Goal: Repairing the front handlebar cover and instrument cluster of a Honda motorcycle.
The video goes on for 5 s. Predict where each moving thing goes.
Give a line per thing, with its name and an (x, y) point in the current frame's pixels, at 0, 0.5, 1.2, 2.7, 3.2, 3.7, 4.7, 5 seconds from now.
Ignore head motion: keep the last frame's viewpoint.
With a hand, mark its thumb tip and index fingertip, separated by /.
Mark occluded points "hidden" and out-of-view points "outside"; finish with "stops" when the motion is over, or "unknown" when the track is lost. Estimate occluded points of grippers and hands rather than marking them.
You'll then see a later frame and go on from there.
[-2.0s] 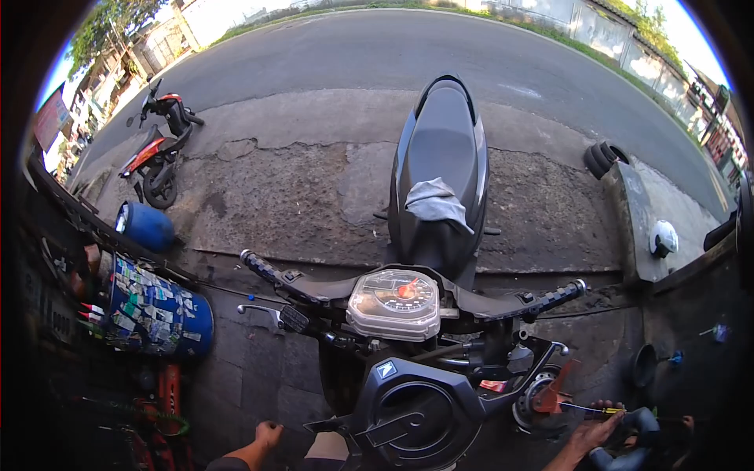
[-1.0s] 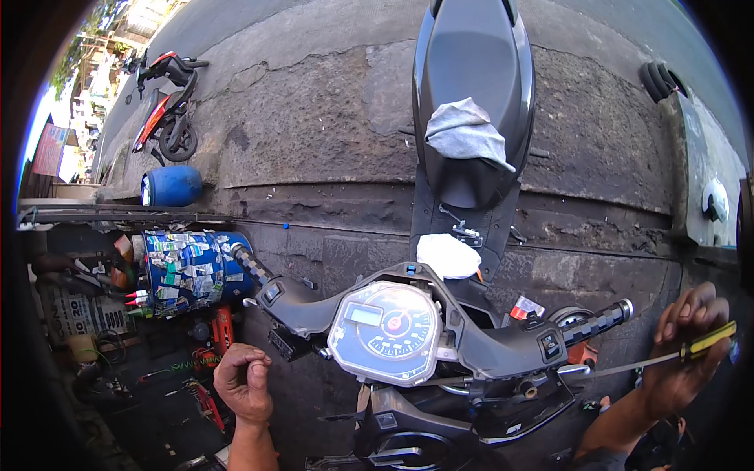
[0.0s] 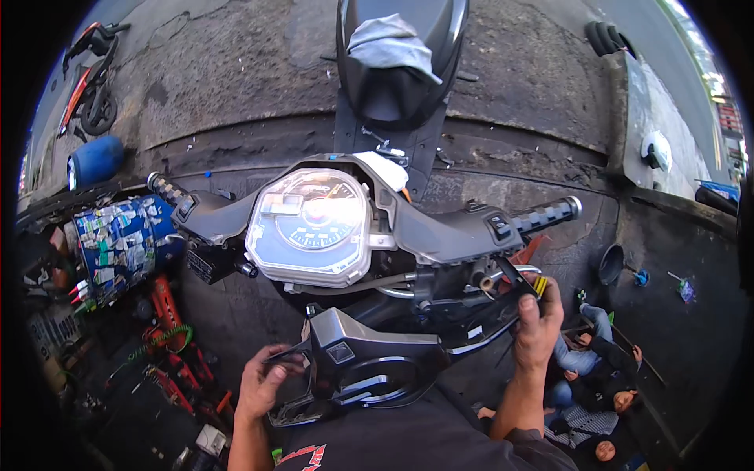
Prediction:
black Honda handlebar cover: (379, 363) (384, 344) (501, 345) (157, 283) (140, 145) (262, 33) outside outside
yellow-handled screwdriver: (536, 292) hidden hidden hidden (206, 141) (262, 128) (323, 0) outside
left hand: (277, 367)/(278, 345) (293, 355)/(297, 369) (409, 393)/(402, 388) (117, 281)/(118, 265) (111, 135)/(122, 120) outside outside outside
right hand: (526, 296)/(526, 282) (553, 238)/(538, 260) (602, 236)/(578, 238) (210, 247)/(214, 272) (196, 133)/(201, 144) (271, 112)/(283, 112) outside/(334, 4) outside

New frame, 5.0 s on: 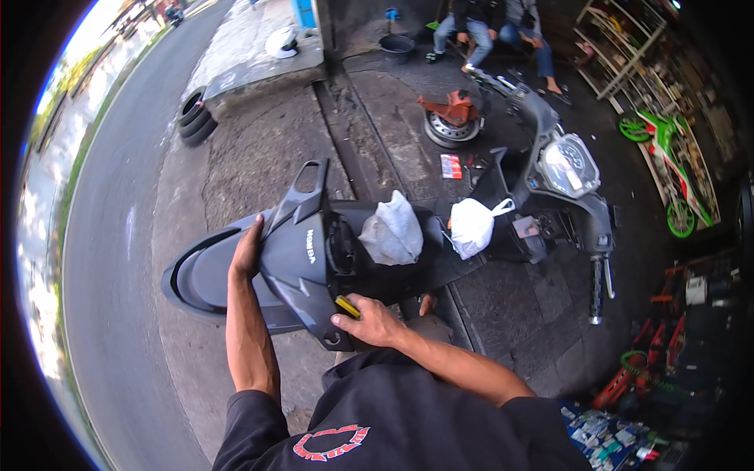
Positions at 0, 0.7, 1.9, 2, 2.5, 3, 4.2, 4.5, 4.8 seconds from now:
yellow-handled screwdriver: (349, 309) (418, 279) (518, 251) (518, 249) (525, 246) (524, 242) (530, 243) (523, 243) (516, 240)
left hand: (257, 215)/(278, 221) (234, 213)/(237, 214) (525, 207)/(529, 225) (524, 204)/(529, 222) (526, 202)/(530, 219) (519, 202)/(521, 214) (517, 204)/(518, 197) stops
right hand: (334, 317)/(346, 305) (412, 282)/(413, 282) (522, 252)/(511, 242) (522, 247)/(511, 237) (528, 244)/(516, 232) (525, 244)/(517, 229) (535, 243)/(522, 225) (522, 248)/(516, 229) (511, 252)/(508, 233)

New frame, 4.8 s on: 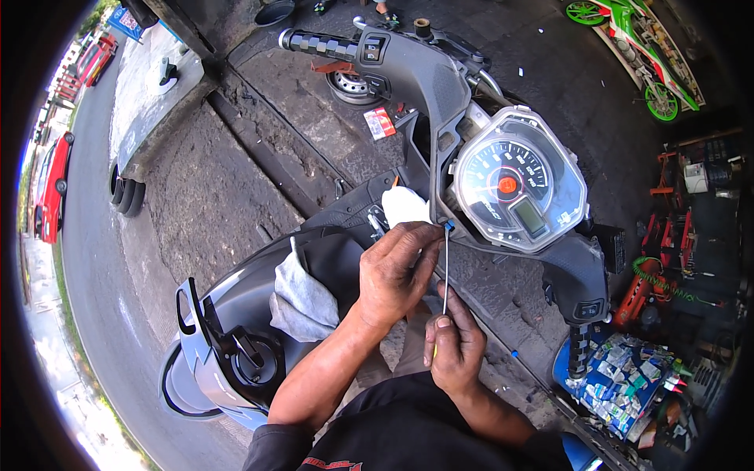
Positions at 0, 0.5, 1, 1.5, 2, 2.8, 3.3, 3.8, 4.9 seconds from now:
yellow-handled screwdriver: (445, 309) (448, 308) (449, 301) (445, 311) (439, 302) (441, 298) (457, 302) (467, 288) (456, 247)
left hand: (435, 243)/(436, 230) (443, 244)/(440, 235) (442, 241)/(444, 232) (428, 236)/(443, 226) (429, 233)/(451, 224) (423, 237)/(450, 222) (421, 232)/(447, 222) (442, 222)/(443, 222) (432, 222)/(437, 224)
right hand: (443, 321)/(438, 285) (441, 306)/(446, 272) (445, 313)/(448, 278) (437, 323)/(449, 286) (431, 308)/(449, 267) (435, 304)/(450, 261) (458, 300)/(457, 259) (468, 298)/(466, 262) (451, 260)/(457, 227)

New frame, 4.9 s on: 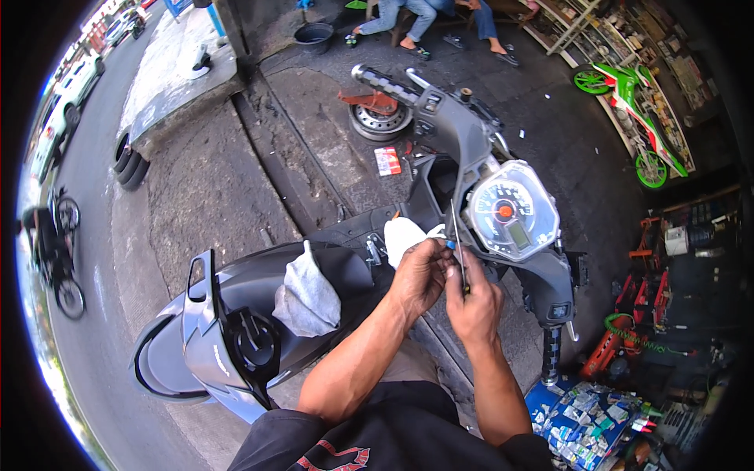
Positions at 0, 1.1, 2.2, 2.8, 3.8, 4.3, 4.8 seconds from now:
black Honda handlebar cover: (229, 341) (229, 341) (225, 357) (203, 372) (197, 363) (194, 385) (207, 389)
yellow-handled screwdriver: (461, 259) (386, 278) hidden hidden (404, 281) stops
small blue clip: (450, 245) hidden (315, 311) (309, 326) (231, 385) hidden hidden
left hand: (441, 242)/(444, 245) (382, 372)/(381, 372) (317, 362)/(310, 365) (233, 366)/(237, 366) (179, 385)/(192, 372) (190, 379)/(207, 374) (177, 373)/(204, 371)
right hand: (453, 272)/(462, 247) (388, 289)/(394, 283) (318, 314)/(320, 307) (317, 322)/(313, 314) (245, 378)/(237, 364) (270, 400)/(245, 373) (281, 410)/(274, 399)

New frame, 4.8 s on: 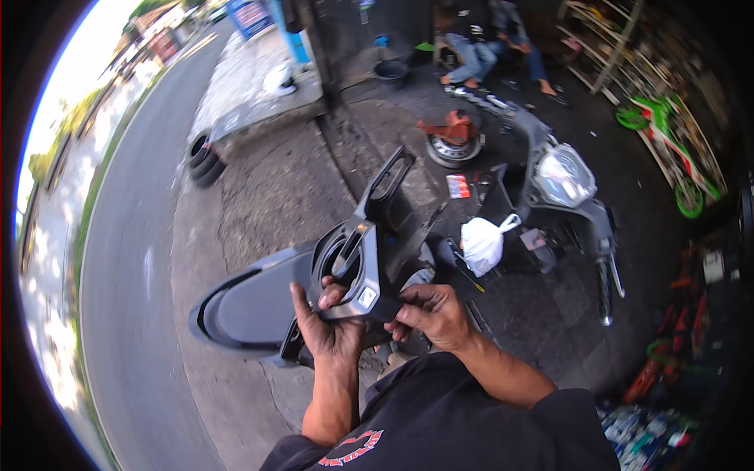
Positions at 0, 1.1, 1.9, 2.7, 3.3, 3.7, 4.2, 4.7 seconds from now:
black Honda handlebar cover: (359, 261) (660, 400) (658, 215) (595, 119) (550, 123) (522, 120) (527, 130) (529, 133)
left hand: (291, 283)/(326, 281) (665, 378)/(652, 399) (662, 189)/(664, 217) (645, 153)/(622, 146) (613, 132)/(589, 136) (587, 93)/(563, 108) (593, 91)/(569, 111) (598, 93)/(571, 109)
right hand: (404, 312)/(394, 307) (634, 385)/(625, 382) (639, 208)/(631, 218) (576, 108)/(568, 119) (547, 106)/(531, 120) (513, 112)/(508, 131) (520, 118)/(517, 143) (516, 118)/(514, 139)

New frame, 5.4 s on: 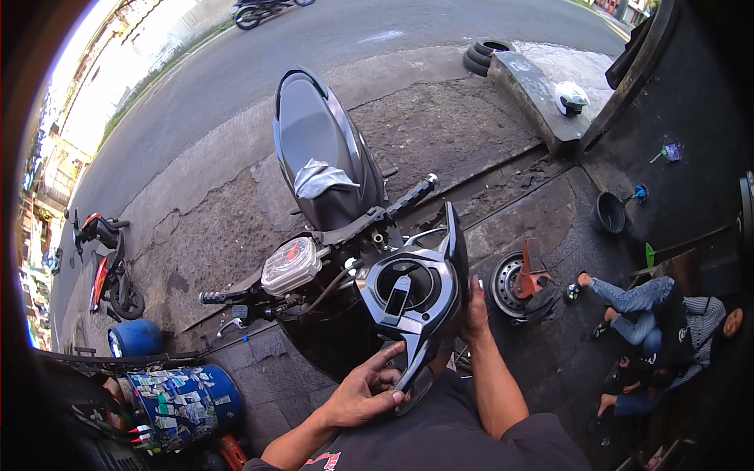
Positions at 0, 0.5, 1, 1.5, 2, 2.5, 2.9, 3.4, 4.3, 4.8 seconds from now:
black Honda handlebar cover: (415, 300) (408, 303) (370, 318) (364, 316) (361, 318) (366, 320) (364, 314) (371, 313) (349, 284) (344, 284)
left hand: (401, 395)/(401, 346) (378, 403)/(385, 353) (318, 415)/(336, 370) (310, 417)/(333, 379) (297, 300)/(315, 302) (318, 301)/(321, 302) (319, 308)/(301, 305) (329, 304)/(301, 289) (318, 263)/(305, 247) (314, 261)/(305, 241)
right hand: (474, 275)/(446, 271) (472, 257)/(442, 254) (446, 274)/(418, 267) (441, 277)/(414, 270) (434, 277)/(407, 276) (423, 282)/(404, 291) (422, 285)/(406, 297) (428, 280)/(406, 286) (381, 262)/(370, 259) (402, 276)/(399, 259)

